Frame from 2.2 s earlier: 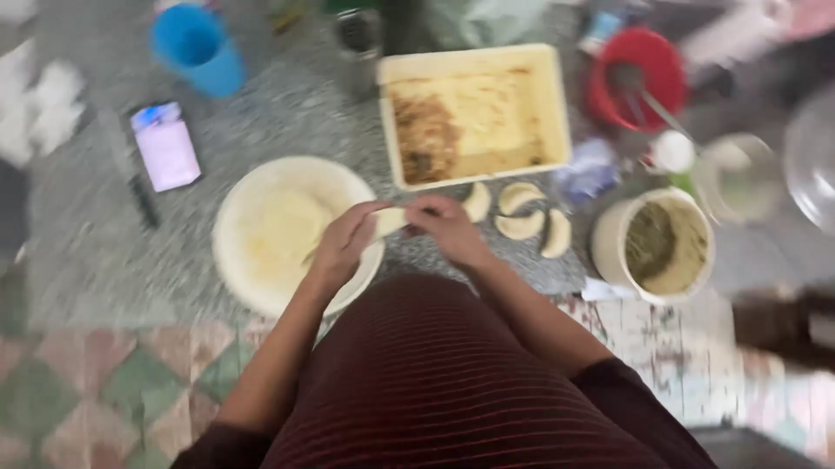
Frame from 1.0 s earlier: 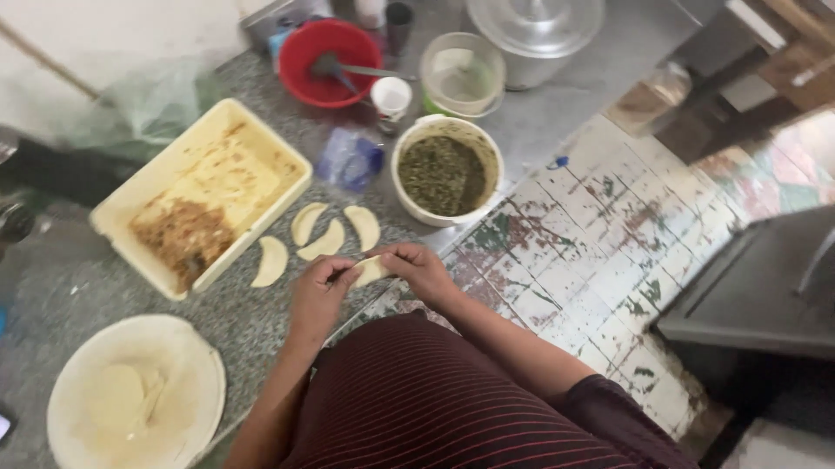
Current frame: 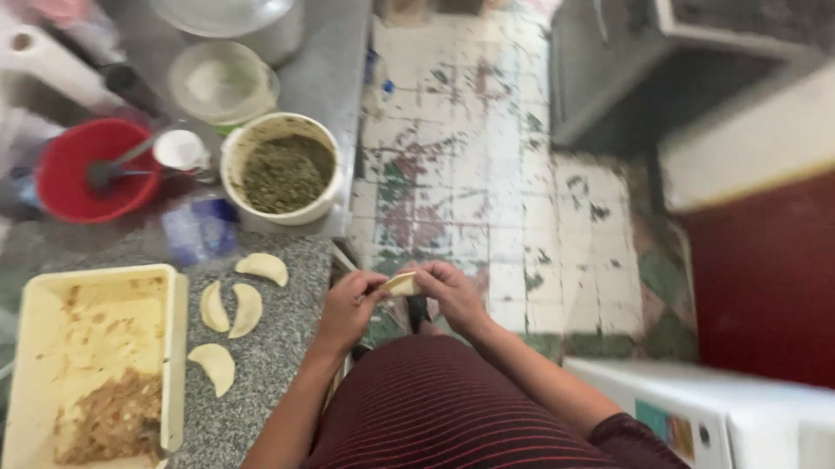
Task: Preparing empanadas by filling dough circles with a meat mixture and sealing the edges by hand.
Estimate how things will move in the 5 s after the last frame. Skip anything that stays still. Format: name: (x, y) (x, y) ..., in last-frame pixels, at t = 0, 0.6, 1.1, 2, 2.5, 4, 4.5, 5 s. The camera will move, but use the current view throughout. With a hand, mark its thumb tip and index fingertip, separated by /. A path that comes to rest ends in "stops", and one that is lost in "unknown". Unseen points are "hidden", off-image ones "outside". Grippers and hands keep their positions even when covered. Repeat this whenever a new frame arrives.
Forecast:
folded empanada: (402, 284) (522, 334) (649, 387) (576, 350) (433, 310) (328, 294) (274, 334) (247, 382)
left hand: (389, 290)/(387, 278) (502, 326)/(500, 325) (636, 374)/(628, 371) (563, 339)/(564, 336) (422, 299)/(420, 290) (309, 303)/(306, 307) (281, 327)/(284, 320) (254, 377)/(257, 367)
right hand: (417, 272)/(412, 276) (538, 326)/(528, 322) (661, 388)/(651, 376) (583, 341)/(570, 337) (427, 301)/(426, 301) (316, 287)/(320, 285) (266, 335)/(261, 333) (280, 390)/(245, 377)

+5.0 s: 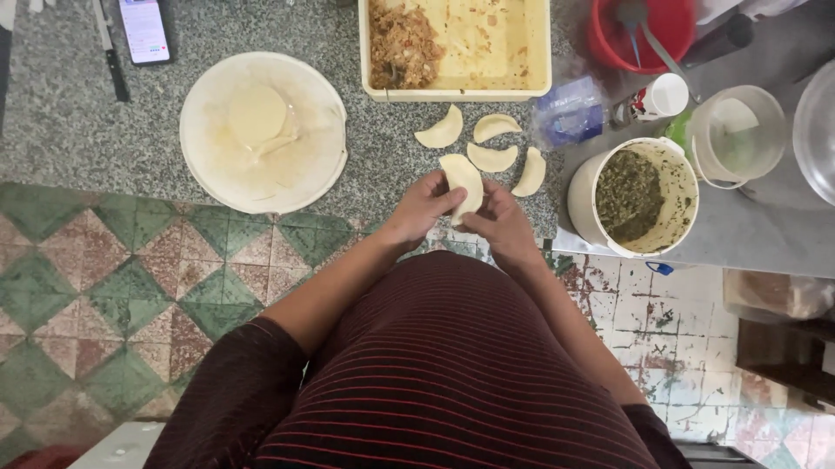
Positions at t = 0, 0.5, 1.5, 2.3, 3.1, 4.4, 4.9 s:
folded empanada: (463, 184) (442, 183) (444, 200) (491, 184) (481, 182) stops
left hand: (466, 189)/(465, 185) (443, 190)/(443, 183) (445, 206)/(450, 195) (483, 188)/(487, 177) (372, 243)/(372, 235) (249, 104)/(248, 110) (238, 122)/(235, 112)
right hand: (458, 218)/(465, 179) (439, 215)/(449, 187) (448, 211)/(454, 188) (516, 285)/(521, 273) (513, 233)/(507, 228) (398, 200)/(399, 195) (377, 208)/(375, 206)

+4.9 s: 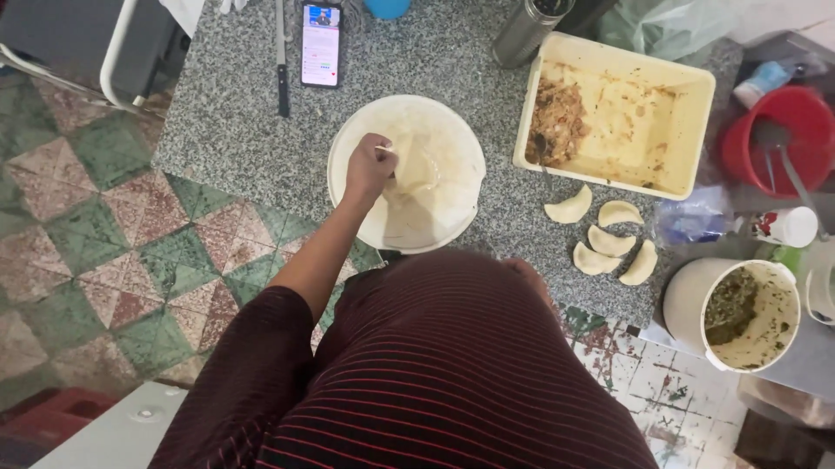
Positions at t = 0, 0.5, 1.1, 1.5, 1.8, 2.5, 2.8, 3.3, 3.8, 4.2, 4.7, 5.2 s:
round dough disc: hidden hidden (421, 178) (419, 176) (416, 175) (413, 175) (414, 175) (381, 172) (406, 169) (518, 213) (663, 247) (817, 227)
stack of dough discs on plastic film: (410, 159) (414, 172) (418, 181) (416, 180) (415, 179) (413, 179) (414, 179) (416, 183) stops
left hand: (391, 158)/(388, 147) (412, 171)/(414, 174) (425, 197)/(420, 195) (424, 195)/(419, 191) (425, 192)/(425, 180) (419, 192)/(417, 194) (433, 190)/(422, 183) (356, 170)/(357, 169) (385, 155)/(381, 161) (510, 219)/(520, 168) (681, 232)/(665, 238) (814, 244)/(811, 255)
right hand: (503, 271)/(498, 266) (496, 267)/(492, 260) (434, 187)/(439, 183) (428, 183)/(437, 181) (432, 183)/(436, 180) (430, 190)/(432, 189) (431, 189)/(437, 180) (439, 193)/(441, 181) (420, 221)/(424, 156) (525, 223)/(523, 201) (667, 254)/(693, 230) (817, 249)/(804, 237)

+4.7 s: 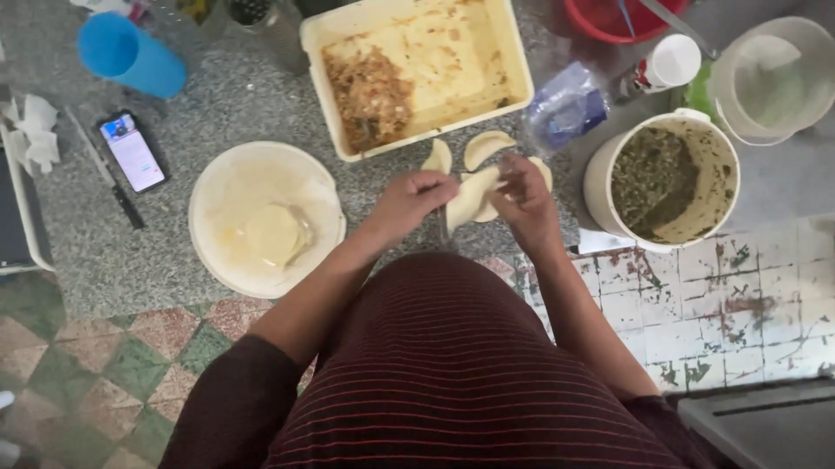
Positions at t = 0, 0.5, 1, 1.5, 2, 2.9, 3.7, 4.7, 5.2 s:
round dough disc: (471, 195) (608, 94) (621, 117) (686, 193) (717, 229) (355, 217) (353, 170) (348, 168) (344, 166)
metal spoon: (359, 135) (359, 135) (359, 135) (359, 135) (359, 135) (359, 135) (383, 117) (384, 106) (407, 74)
left hand: (457, 181)/(461, 189) (615, 113)/(616, 128) (630, 144)/(631, 141) (591, 133)/(587, 138) (573, 153)/(580, 138) (324, 197)/(356, 180) (318, 157)/(349, 149) (315, 149)/(347, 144) (314, 147)/(344, 143)
right hand: (491, 194)/(506, 157) (621, 117)/(608, 108) (625, 141)/(623, 122) (712, 204)/(714, 188) (733, 248)/(746, 232) (365, 164)/(366, 144) (393, 121)/(391, 121) (406, 112)/(407, 111) (425, 83)/(423, 79)

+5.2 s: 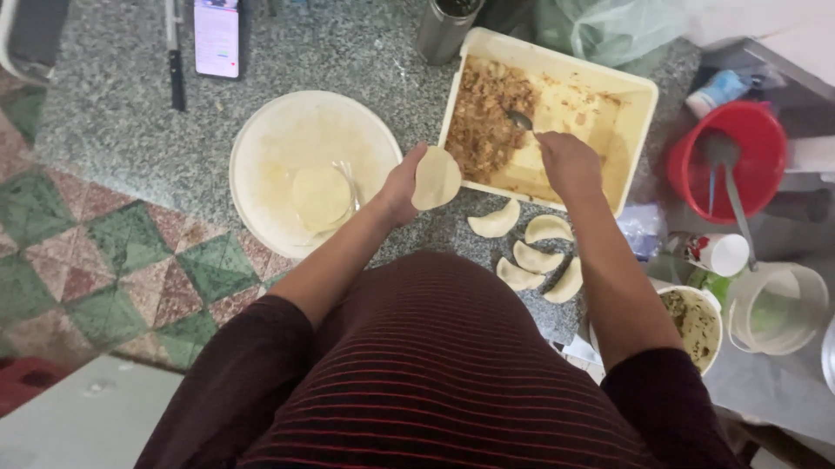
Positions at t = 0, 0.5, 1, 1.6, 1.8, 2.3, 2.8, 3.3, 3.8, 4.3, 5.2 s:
round dough disc: (434, 177) (436, 177) (435, 180) (417, 191) (416, 192) (409, 196) (414, 192) (414, 191) (418, 191) (412, 189) (409, 185)
metal spoon: (524, 122) (492, 160) (506, 126) (504, 150) (481, 162) (520, 152) (497, 160) (478, 167) (497, 168) (517, 170) (470, 170)
left hand: (421, 146)/(445, 155) (427, 142)/(452, 151) (427, 142)/(453, 151) (400, 150)/(433, 160) (399, 154)/(431, 162) (393, 158)/(427, 165) (397, 151)/(432, 161) (396, 154)/(432, 161) (403, 151)/(434, 161) (394, 152)/(423, 159) (387, 151)/(419, 155)
right hand: (542, 146)/(539, 139) (517, 172)/(513, 168) (526, 148)/(525, 144) (528, 166)/(524, 163) (500, 179)/(493, 170) (545, 169)/(540, 167) (525, 178)/(521, 172) (508, 176)/(502, 176) (522, 180)/(516, 178) (543, 180)/(537, 177) (490, 176)/(481, 169)

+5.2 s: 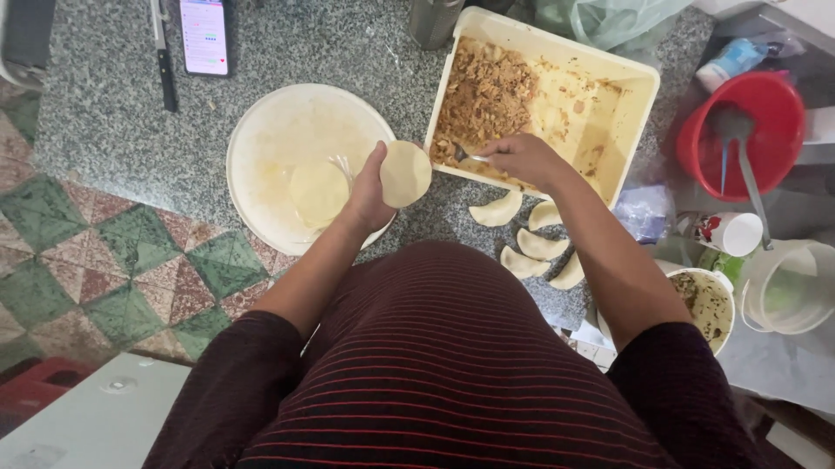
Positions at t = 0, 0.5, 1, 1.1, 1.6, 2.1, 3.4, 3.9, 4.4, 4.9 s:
round dough disc: (404, 173) (433, 127) (479, 97) (473, 94) (435, 111) (391, 137) (416, 123) (401, 128) (410, 137) (464, 167)
metal spoon: (467, 155) (525, 120) (490, 117) (488, 115) (512, 116) (470, 138) (435, 140) (506, 116) (483, 138) (489, 135)
left hand: (380, 139)/(414, 142) (410, 102)/(431, 104) (459, 58)/(493, 56) (451, 59)/(487, 57) (406, 73)/(455, 83) (359, 105)/(401, 100) (381, 88)/(428, 82) (363, 95)/(410, 86) (369, 99)/(426, 92) (450, 150)/(461, 132)
right hand: (488, 160)/(478, 154) (549, 148)/(543, 132) (492, 168)/(495, 137) (493, 170)/(495, 136) (540, 159)/(530, 141) (491, 157)/(486, 148) (471, 188)/(452, 161) (517, 171)/(516, 147) (480, 171)/(485, 155) (487, 170)/(480, 171)

